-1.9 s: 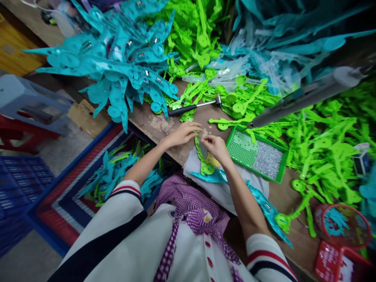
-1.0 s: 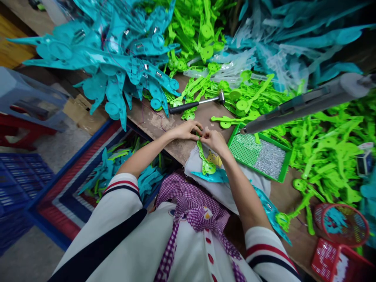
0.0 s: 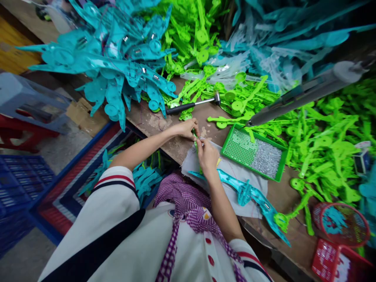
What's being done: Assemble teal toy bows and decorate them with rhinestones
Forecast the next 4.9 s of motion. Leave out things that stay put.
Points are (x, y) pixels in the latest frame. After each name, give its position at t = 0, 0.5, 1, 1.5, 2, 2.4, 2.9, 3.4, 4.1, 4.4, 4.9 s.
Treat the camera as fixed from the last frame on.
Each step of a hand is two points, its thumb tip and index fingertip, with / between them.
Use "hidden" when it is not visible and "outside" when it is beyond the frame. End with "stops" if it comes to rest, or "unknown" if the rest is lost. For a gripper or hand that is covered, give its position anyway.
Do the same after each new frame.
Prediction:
green bow limb base: (197, 143) (196, 143) (200, 154) (200, 156) (199, 154) (200, 154) (199, 154) (201, 160) stops
left hand: (195, 141)/(197, 136) (196, 141)/(197, 136) (195, 141)/(198, 136) (196, 141)/(199, 136) (196, 141)/(198, 136) (196, 141)/(198, 136) (196, 140)/(198, 136) (201, 153)/(204, 151) (200, 153)/(201, 152) stops
right hand: (196, 141)/(197, 143) (190, 149)/(191, 149) (204, 151)/(203, 153) (202, 154)/(200, 154) (200, 154)/(202, 155) (199, 155)/(202, 155) (199, 155)/(203, 155) (199, 153)/(201, 153) (203, 161)/(200, 155) (205, 160)/(204, 161) (199, 166)/(199, 170)

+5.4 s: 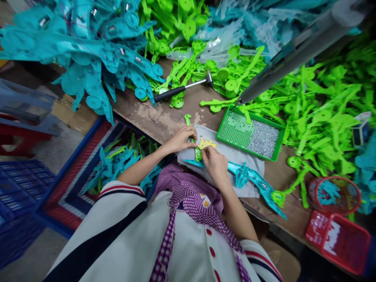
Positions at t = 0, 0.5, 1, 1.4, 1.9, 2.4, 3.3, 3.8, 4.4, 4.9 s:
teal toy bow body: (241, 174) (241, 174) (247, 174) (249, 174) (250, 173) (251, 173) (251, 176) (253, 176) (247, 175) (247, 177)
green bow limb base: (196, 148) (197, 149) (198, 152) (197, 152) (197, 152) (191, 140) (195, 140) (195, 139) (199, 145) (199, 145)
left hand: (197, 146)/(196, 141) (197, 146)/(198, 143) (192, 147)/(205, 152) (192, 149)/(207, 156) (193, 149)/(207, 156) (212, 162)/(213, 162) (212, 161)/(212, 164) (214, 162)/(216, 161) (236, 101)/(241, 97) (225, 62)/(225, 61)
right hand: (204, 152)/(204, 152) (206, 151)/(204, 148) (212, 161)/(209, 158) (214, 161)/(210, 157) (221, 165)/(217, 162) (221, 163)/(219, 161) (230, 163)/(229, 165) (232, 164)/(232, 159) (221, 158)/(219, 158) (222, 157)/(222, 160)

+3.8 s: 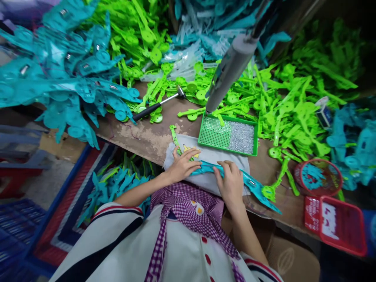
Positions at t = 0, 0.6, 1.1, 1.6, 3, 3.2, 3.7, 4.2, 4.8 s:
green bow limb base: (179, 149) (182, 154) (182, 154) (182, 154) (182, 154) (181, 154) (181, 153) (182, 154) (186, 156)
clear plastic insert: hidden hidden (182, 68) (160, 73) (174, 147) (174, 147) (176, 150) (178, 155) (178, 146)
left hand: (199, 168)/(201, 166) (202, 110)/(206, 106) (193, 77)/(193, 77) (174, 70)/(165, 64) (185, 157)/(179, 153) (184, 158)/(171, 140) (175, 146)/(175, 141) (175, 143)/(178, 135) (176, 142)/(179, 135)
right hand: (214, 166)/(215, 161) (205, 162)/(205, 163) (207, 162)/(208, 164) (206, 155)/(204, 156) (191, 155)/(190, 156) (189, 156)/(189, 157) (190, 156)/(189, 157) (189, 156)/(189, 157) (177, 139)/(175, 135)

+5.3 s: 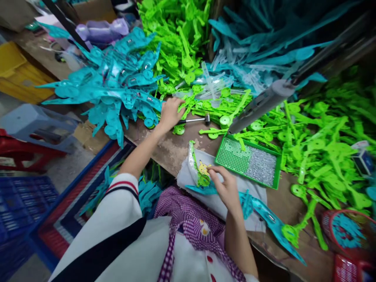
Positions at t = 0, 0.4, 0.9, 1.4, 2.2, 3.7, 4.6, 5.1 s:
green bow limb cover: hidden hidden hidden (161, 121) (175, 109) (228, 160) (196, 159) (195, 160)
left hand: (184, 111)/(184, 105) (181, 110)/(181, 107) (177, 124)/(179, 120) (161, 121)/(163, 116) (170, 129)/(172, 120) (188, 164)/(189, 158) (185, 152)/(189, 148) (192, 150)/(196, 147)
right hand: (211, 173)/(207, 171) (222, 186)/(218, 185) (203, 181)/(201, 179) (202, 176)/(199, 177) (198, 178)/(195, 178) (218, 176)/(212, 176) (198, 172)/(199, 170) (196, 170)/(197, 170)

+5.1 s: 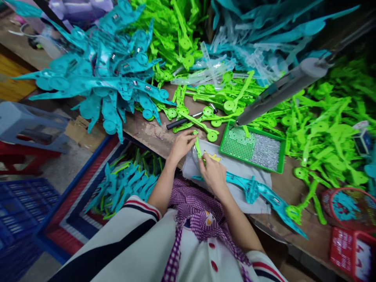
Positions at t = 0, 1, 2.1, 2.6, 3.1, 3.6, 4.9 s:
green bow limb cover: (199, 150) (204, 160) (204, 161) (205, 163) stops
gray electric screwdriver: (282, 90) (282, 90) (282, 90) (282, 90) (277, 101) (266, 110) (282, 107)
left hand: (195, 140)/(199, 137) (198, 143)/(198, 138) (203, 152)/(201, 142) (201, 150)/(201, 142) stops
right hand: (201, 160)/(201, 160) (221, 149)/(212, 140) (213, 187)/(207, 177) (265, 144)/(279, 121) (272, 101)/(252, 107) (264, 111)/(246, 114) (285, 113)/(256, 112)

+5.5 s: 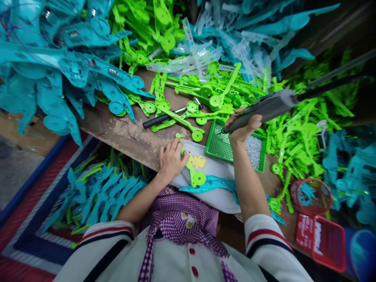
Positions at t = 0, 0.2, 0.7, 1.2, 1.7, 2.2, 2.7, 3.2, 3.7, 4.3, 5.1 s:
gray electric screwdriver: (261, 111) (272, 112) (257, 123) (279, 122) (181, 107) (172, 109) (162, 109) (256, 94) (268, 112) (270, 117) (244, 170)
left hand: (184, 151)/(183, 142) (184, 152)/(183, 143) (185, 152)/(184, 143) (185, 152)/(184, 143) (186, 152)/(185, 144) (186, 152)/(185, 144) (187, 153)/(186, 144) (184, 151)/(184, 143) (184, 151)/(183, 143) (184, 151)/(182, 143) (181, 167)/(189, 157)
right hand: (261, 115)/(237, 113) (274, 115)/(245, 111) (268, 125)/(236, 125) (285, 127)/(239, 118) (192, 114)/(177, 111) (184, 118)/(173, 112) (177, 119)/(173, 122) (254, 102)/(231, 97) (256, 113)/(238, 110) (258, 116)/(240, 115) (233, 169)/(206, 145)

